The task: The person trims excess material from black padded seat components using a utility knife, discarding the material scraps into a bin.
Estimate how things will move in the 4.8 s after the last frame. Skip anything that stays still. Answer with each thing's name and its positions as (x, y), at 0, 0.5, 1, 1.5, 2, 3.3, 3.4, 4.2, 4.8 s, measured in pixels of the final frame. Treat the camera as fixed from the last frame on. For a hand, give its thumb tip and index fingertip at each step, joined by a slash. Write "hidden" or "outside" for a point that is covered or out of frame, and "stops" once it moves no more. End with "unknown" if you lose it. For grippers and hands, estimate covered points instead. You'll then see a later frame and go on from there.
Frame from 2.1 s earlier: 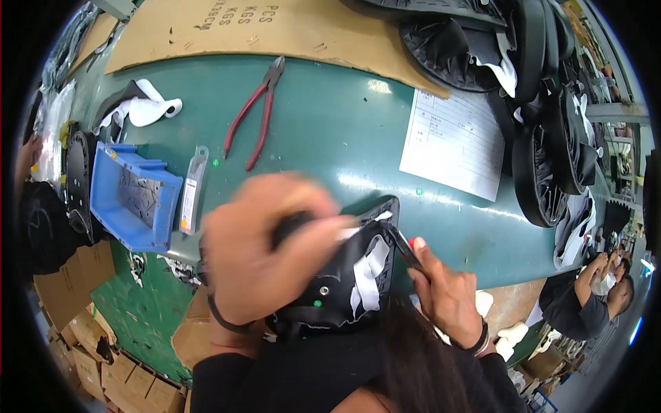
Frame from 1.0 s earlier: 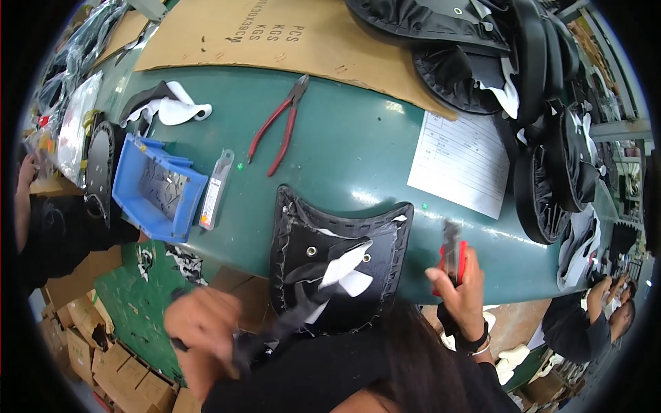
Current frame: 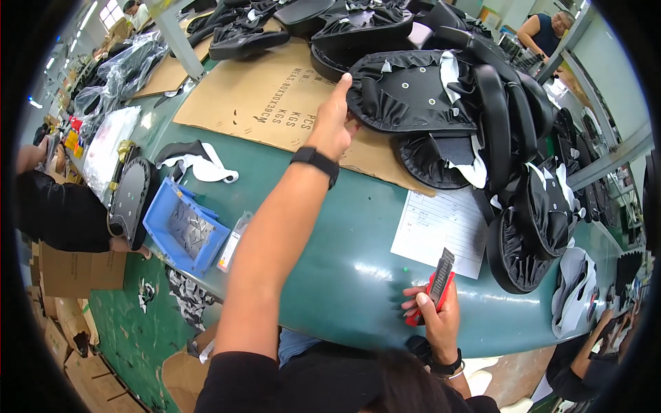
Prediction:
red utility knife: (437, 289) (423, 284) (425, 302) (426, 325) (415, 327) (409, 311) (409, 316) (406, 318) (407, 329)
black padded seat piece: (413, 91) (349, 262) (354, 310) (356, 313) (348, 309) (340, 299) (341, 296) (338, 304) (333, 299)
black and white scrap strip: hidden hidden hidden hidden hidden (372, 273) (369, 267) (337, 264) (321, 312)
left hand: (350, 73)/(355, 87) (355, 346)/(361, 332) (381, 320)/(395, 302) (375, 320)/(380, 307) (395, 321)/(377, 316) (381, 253)/(359, 256) (372, 242)/(352, 249) (345, 274)/(335, 253) (371, 304)/(359, 296)
right hand: (421, 293)/(427, 281) (403, 296)/(413, 277) (424, 314)/(426, 299) (427, 341)/(413, 311) (426, 345)/(421, 318) (408, 326)/(412, 297) (407, 330)/(412, 302) (410, 334)/(410, 303) (417, 348)/(413, 319)

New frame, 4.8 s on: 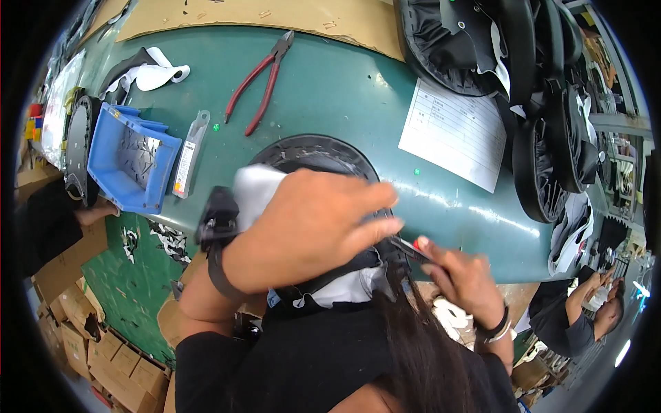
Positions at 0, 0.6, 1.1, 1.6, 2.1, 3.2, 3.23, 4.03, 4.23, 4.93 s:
red utility knife: (415, 251) (419, 249) (406, 211) (404, 195) (400, 259) (389, 209) (393, 212) (396, 200) (449, 186) (447, 197)
black padded seat piece: (322, 217) (311, 212) (305, 207) (300, 205) (303, 209) (290, 253) (293, 247) (306, 242) (320, 175) outside
black and white scrap strip: (310, 243) (363, 249) (357, 202) (326, 212) (320, 218) (317, 220) (315, 213) hidden hidden hidden
left hand: (379, 226)/(360, 214) (391, 222)/(374, 208) (395, 163)/(373, 158) (367, 175)/(349, 170) (355, 142)/(344, 154) (307, 138)/(307, 162) (313, 114)/(325, 159) (262, 261)/(257, 243) (240, 160)/(253, 150) outside
right hand: (427, 274)/(422, 239) (432, 272)/(427, 239) (408, 234)/(415, 197) (407, 212)/(409, 175) (406, 276)/(398, 248) (402, 237)/(403, 198) (396, 240)/(400, 200) (381, 215)/(392, 195) (433, 192)/(437, 174) (435, 205)/(438, 190)

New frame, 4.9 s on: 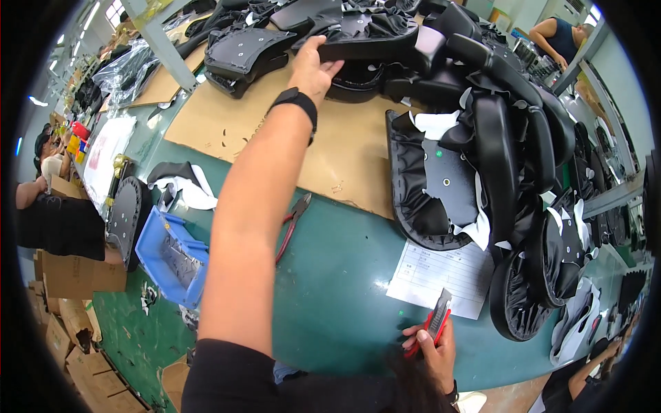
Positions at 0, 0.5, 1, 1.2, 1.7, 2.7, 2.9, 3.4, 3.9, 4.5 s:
red utility knife: (433, 325) (427, 316) (427, 338) (411, 347) (414, 375) (405, 366) (405, 385) (396, 385) (379, 329) (389, 363)
black padded seat piece: (367, 37) (343, 348) (351, 362) (346, 359) (348, 357) (335, 355) (338, 364) (330, 366) (321, 362) (319, 351)
black and white scrap strip: hidden hidden hidden hidden hidden hidden (354, 354) (344, 347) (346, 338) hidden
left hand: (323, 34)/(323, 39) (289, 365)/(285, 329) (360, 360)/(374, 334) (348, 362)/(356, 352) (341, 365)/(348, 356) (381, 362)/(362, 357) (360, 342)/(335, 350) (342, 318)/(327, 327) (338, 333)/(325, 334) (353, 345)/(340, 339)
right hand: (420, 332)/(426, 319) (414, 327)/(420, 312) (420, 349)/(423, 333) (418, 356)/(415, 331) (431, 389)/(410, 368) (414, 385)/(410, 361) (404, 401)/(412, 375) (394, 398)/(406, 372) (399, 343)/(380, 318) (398, 380)/(398, 353)

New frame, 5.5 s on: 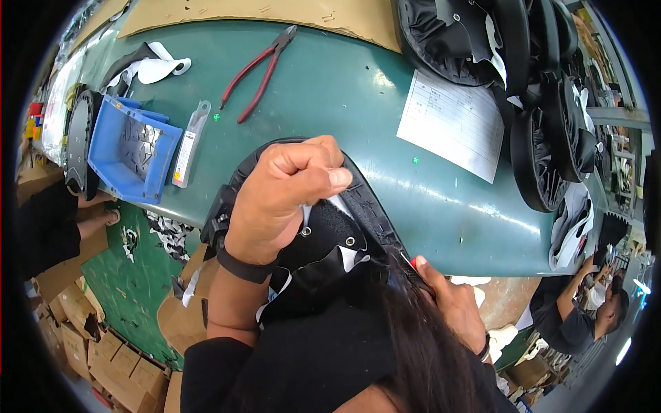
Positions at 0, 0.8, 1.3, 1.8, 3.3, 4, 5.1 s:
red utility knife: (415, 271) (400, 225) (380, 224) (391, 229) (390, 186) (468, 201) (435, 226)
black padded seat piece: (325, 227) (297, 196) (298, 203) (275, 193) (304, 242) hidden hidden
black padded seat piece: (449, 36) (449, 36) (449, 36) (449, 36) (449, 36) (455, 20) (357, 232)
black and white scrap strip: (336, 222) (334, 227) (324, 207) (343, 242) hidden hidden hidden
left hand: (339, 178)/(312, 200) (368, 136)/(361, 149) (350, 130)/(331, 162) (346, 250)/(322, 224) (273, 267)/(269, 254) outside/(412, 3) (372, 248)/(378, 232)
right hand: (414, 293)/(414, 256) (396, 243)/(411, 203) (385, 236)/(383, 202) (410, 248)/(393, 214) (380, 202)/(392, 190) (464, 200)/(459, 193) (438, 241)/(438, 206)

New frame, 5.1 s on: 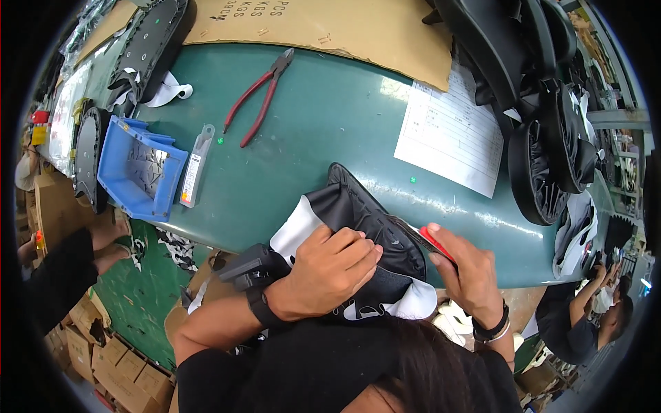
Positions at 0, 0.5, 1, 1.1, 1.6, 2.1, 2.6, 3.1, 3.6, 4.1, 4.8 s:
red utility knife: (432, 243) (428, 280) (419, 265) (419, 264) (426, 291) (421, 237) (406, 204) (414, 255) (416, 276) (417, 256) (417, 239)
black padded seat piece: (356, 248) (355, 249) (349, 249) (347, 248) (349, 244) (325, 230) (324, 252) (329, 235) (329, 250) (315, 234) (308, 228)
black and white scrap strip: hidden hidden hidden hidden (375, 256) (369, 221) (298, 212) (299, 208) (358, 233) (350, 283) (355, 272)
left hand: (370, 264)/(376, 249) (368, 281)/(367, 278) (390, 273)/(373, 272) (386, 273)/(365, 275) (382, 248)/(350, 239) (388, 208)/(354, 207) (301, 206)/(292, 210) (331, 182)/(309, 192) (372, 230)/(351, 234) (387, 269)/(367, 258) (390, 225)/(372, 225)
right hand: (434, 256)/(434, 223) (447, 291)/(431, 266) (437, 283)/(422, 252) (437, 286)/(421, 257) (427, 315)/(431, 281) (422, 261)/(426, 225) (424, 222)/(405, 185) (417, 279)/(421, 239) (419, 297)/(420, 261) (432, 274)/(420, 242) (430, 263)/(427, 230)

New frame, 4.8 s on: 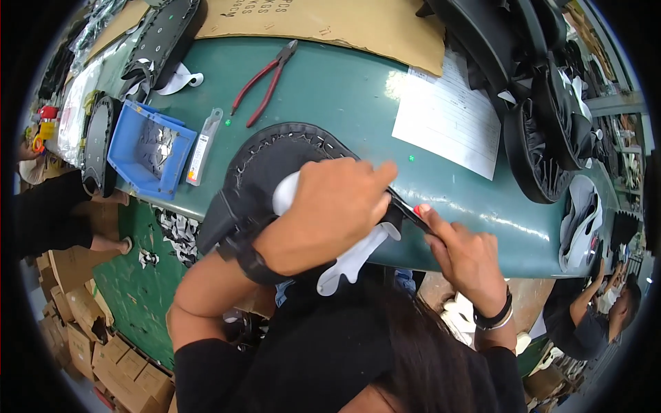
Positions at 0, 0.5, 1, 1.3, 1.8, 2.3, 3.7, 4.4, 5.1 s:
red utility knife: (415, 216) (404, 237) (406, 188) (396, 176) (400, 244) (394, 232) (389, 219) (378, 212) (336, 185)
black padded seat piece: (305, 201) (305, 194) (300, 206) (302, 206) (295, 202) (291, 189) (292, 186) (276, 187) (271, 189)
black and white scrap strip: (351, 246) (336, 217) (352, 215) (348, 210) (326, 183) (314, 216) (303, 191) (225, 175) (180, 203)
left hand: (385, 197)/(368, 197) (356, 144)/(330, 165) (360, 169)/(344, 167) (358, 168)/(338, 170) (328, 115)/(323, 131) (354, 206)/(326, 207) (313, 147)/(312, 165) (78, 200)/(116, 222) (68, 210)/(97, 232)
right hand: (430, 242)/(424, 205) (401, 257)/(413, 219) (409, 208)/(413, 171) (397, 200)/(399, 162) (405, 266)/(397, 235) (396, 258)/(402, 216) (396, 245)/(394, 207) (381, 233)/(390, 190) (350, 211)/(341, 170)

